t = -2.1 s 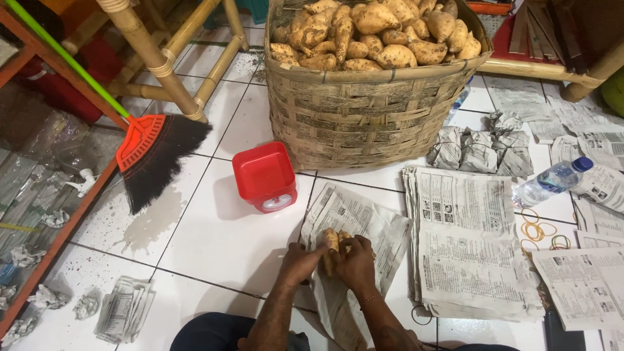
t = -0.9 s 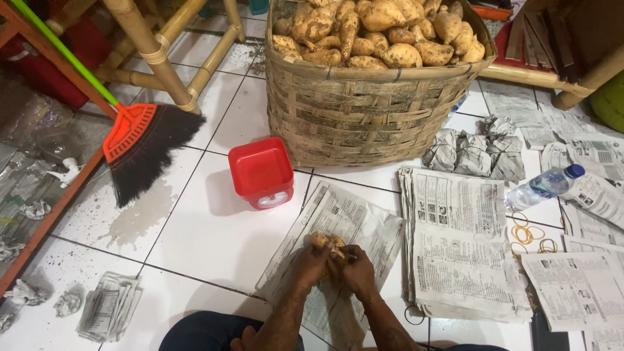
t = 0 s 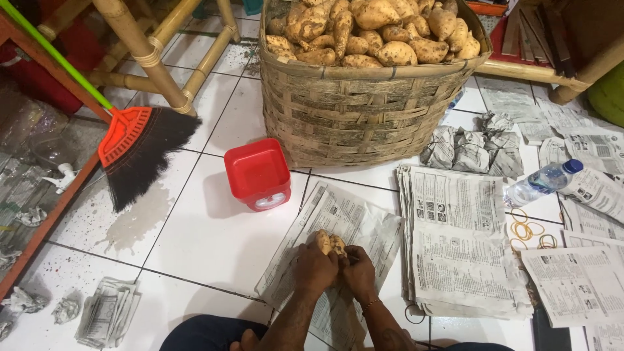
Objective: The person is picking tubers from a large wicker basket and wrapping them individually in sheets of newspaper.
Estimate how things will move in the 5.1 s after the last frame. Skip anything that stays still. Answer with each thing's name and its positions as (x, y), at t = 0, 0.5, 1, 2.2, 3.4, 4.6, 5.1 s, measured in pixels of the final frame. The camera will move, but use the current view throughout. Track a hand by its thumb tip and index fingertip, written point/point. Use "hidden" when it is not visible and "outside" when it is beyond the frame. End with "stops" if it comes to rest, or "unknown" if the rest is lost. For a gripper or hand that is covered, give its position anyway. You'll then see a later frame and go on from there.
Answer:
left hand: (331, 254)/(315, 244) (335, 255)/(311, 239) (338, 257)/(313, 238) (337, 257)/(311, 237) (344, 265)/(312, 236) stops
right hand: (342, 259)/(346, 251) (343, 259)/(344, 250) (375, 247)/(398, 247) (376, 219)/(385, 227) (368, 243)/(372, 249) (383, 237)/(392, 235) (346, 251)/(356, 241)

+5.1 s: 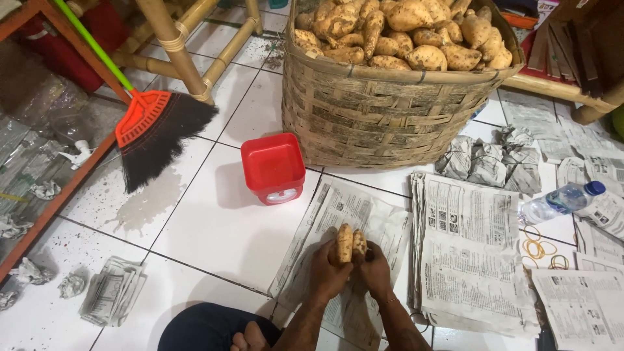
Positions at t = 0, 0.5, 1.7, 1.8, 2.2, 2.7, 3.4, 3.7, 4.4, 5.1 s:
small bunch of sweet potatoes: (350, 245) (350, 242) (347, 243) (346, 242) (343, 245) stops
left hand: (348, 267)/(337, 241) (352, 261)/(340, 248) (340, 263)/(334, 243) (338, 266)/(333, 242) (342, 263)/(334, 248) (336, 255)/(333, 248) (334, 254)/(327, 242) (330, 254)/(329, 243) (293, 271)/(281, 265) (274, 275)/(273, 276)
right hand: (355, 253)/(365, 244) (356, 250)/(368, 243) (343, 249)/(360, 252) (343, 248)/(360, 247) (343, 249)/(355, 238) (340, 254)/(354, 242) (340, 253)/(352, 240) (327, 256)/(340, 239) (332, 254)/(350, 233) (333, 255)/(351, 232)

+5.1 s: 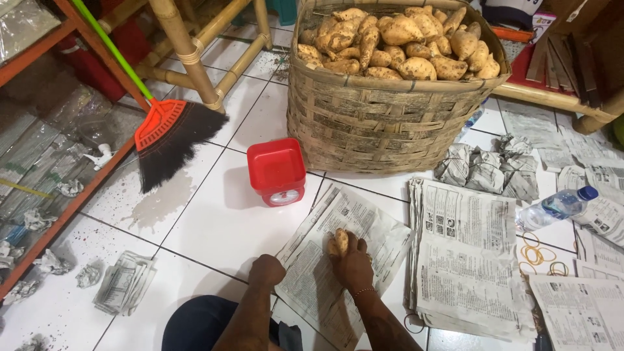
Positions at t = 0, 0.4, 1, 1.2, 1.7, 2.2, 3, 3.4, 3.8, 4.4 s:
small bunch of sweet potatoes: (338, 244) (340, 243) (349, 239) (355, 239) hidden hidden hidden hidden hidden hidden
newspaper wrapping sheet: (339, 259) (352, 260) (361, 254) (362, 254) (365, 253) (365, 251) (364, 251) (362, 249) (363, 250) (357, 252)
left hand: (276, 272)/(275, 274) (313, 268)/(310, 261) (349, 257)/(341, 246) (358, 255)/(353, 247) (360, 255)/(358, 246) (360, 260)/(350, 230) (357, 249)/(322, 230) stops
right hand: (333, 253)/(351, 232) (334, 255)/(350, 234) (352, 249)/(352, 240) (375, 239)/(357, 246) (370, 254)/(376, 244) (369, 261)/(371, 263) (370, 259)/(377, 254) (366, 251)/(363, 248) (381, 253)/(406, 255) (371, 248)/(375, 246)

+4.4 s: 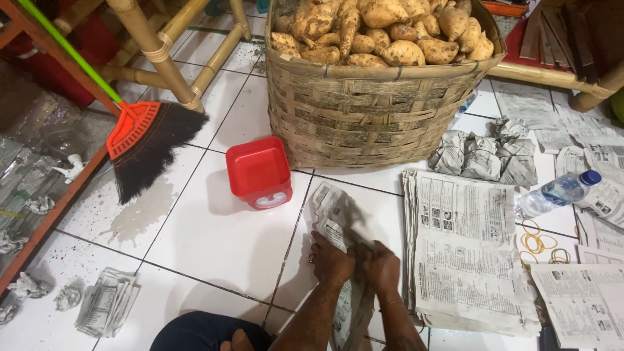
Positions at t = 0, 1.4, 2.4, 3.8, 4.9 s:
left hand: (349, 251)/(312, 233) (348, 250)/(312, 234) (336, 252)/(332, 250) (336, 243)/(329, 253) (322, 227)/(324, 228)
right hand: (364, 250)/(368, 247) (358, 254)/(360, 259) (352, 262)/(351, 250) (338, 257)/(352, 254) (338, 258)/(349, 252)

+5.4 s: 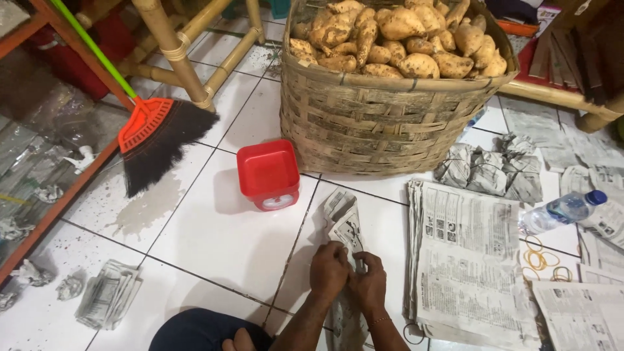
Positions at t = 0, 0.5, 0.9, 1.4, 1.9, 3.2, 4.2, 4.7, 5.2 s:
left hand: (343, 254)/(342, 247) (347, 252)/(339, 238) (347, 252)/(336, 235) (353, 253)/(332, 235) (350, 250)/(333, 231) (351, 250)/(328, 226) (349, 248)/(340, 226) (350, 247)/(336, 229) (350, 247)/(333, 232)
right hand: (346, 266)/(355, 259) (345, 263)/(353, 260) (358, 268)/(351, 261) (347, 229)/(354, 220) (340, 219)/(341, 210) (346, 227)/(351, 230) (335, 216)/(346, 220) (344, 221)/(341, 213) (344, 210)/(349, 208)

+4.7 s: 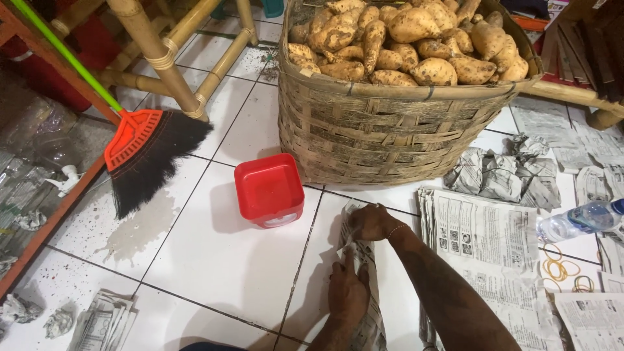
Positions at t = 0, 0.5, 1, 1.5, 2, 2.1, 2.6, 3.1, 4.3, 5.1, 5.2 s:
left hand: (365, 269)/(349, 249) (365, 269)/(346, 252) (367, 270)/(347, 252) (368, 269)/(336, 251) (369, 270)/(348, 266) (368, 269)/(350, 268) (363, 265)/(352, 266) (364, 266)/(349, 269) (352, 275)/(351, 269) (361, 273)/(361, 259) (362, 274)/(362, 252)
right hand: (357, 240)/(352, 230) (356, 226)/(360, 223) (368, 237)/(361, 236) (344, 246)/(352, 234) (350, 247)/(357, 235) (350, 246)/(359, 234) (356, 242)/(361, 234) (357, 246)/(363, 246) (367, 272)/(368, 282) (366, 292)/(364, 272) (366, 291)/(364, 272)

